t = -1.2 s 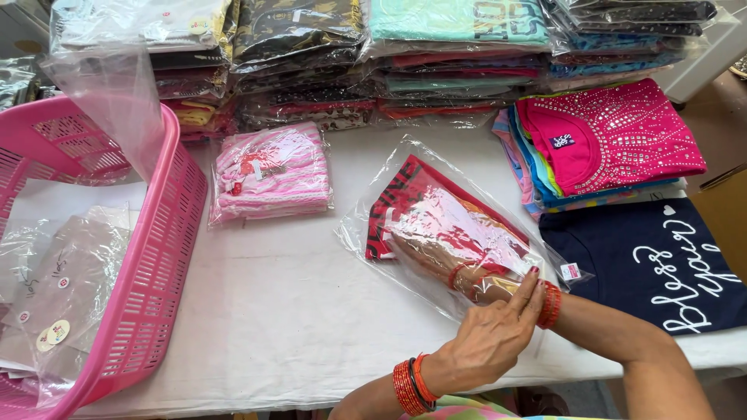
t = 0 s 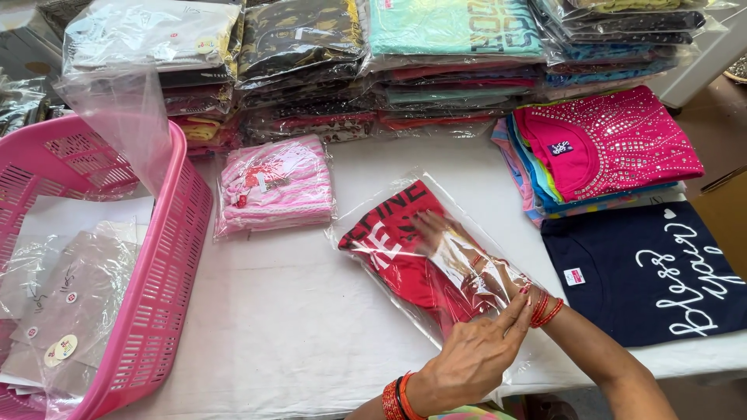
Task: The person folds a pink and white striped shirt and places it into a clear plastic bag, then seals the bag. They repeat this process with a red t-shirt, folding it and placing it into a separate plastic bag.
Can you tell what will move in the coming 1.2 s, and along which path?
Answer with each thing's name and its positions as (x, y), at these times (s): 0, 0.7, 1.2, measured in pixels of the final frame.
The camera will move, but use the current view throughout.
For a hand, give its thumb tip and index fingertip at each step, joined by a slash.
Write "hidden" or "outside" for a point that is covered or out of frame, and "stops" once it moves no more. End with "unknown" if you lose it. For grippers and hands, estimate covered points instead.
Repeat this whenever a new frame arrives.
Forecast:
clear plastic bag: (434, 268) (447, 261) (449, 261)
right hand: (415, 250)/(412, 219) (408, 277)/(400, 234) (386, 286)/(375, 253)

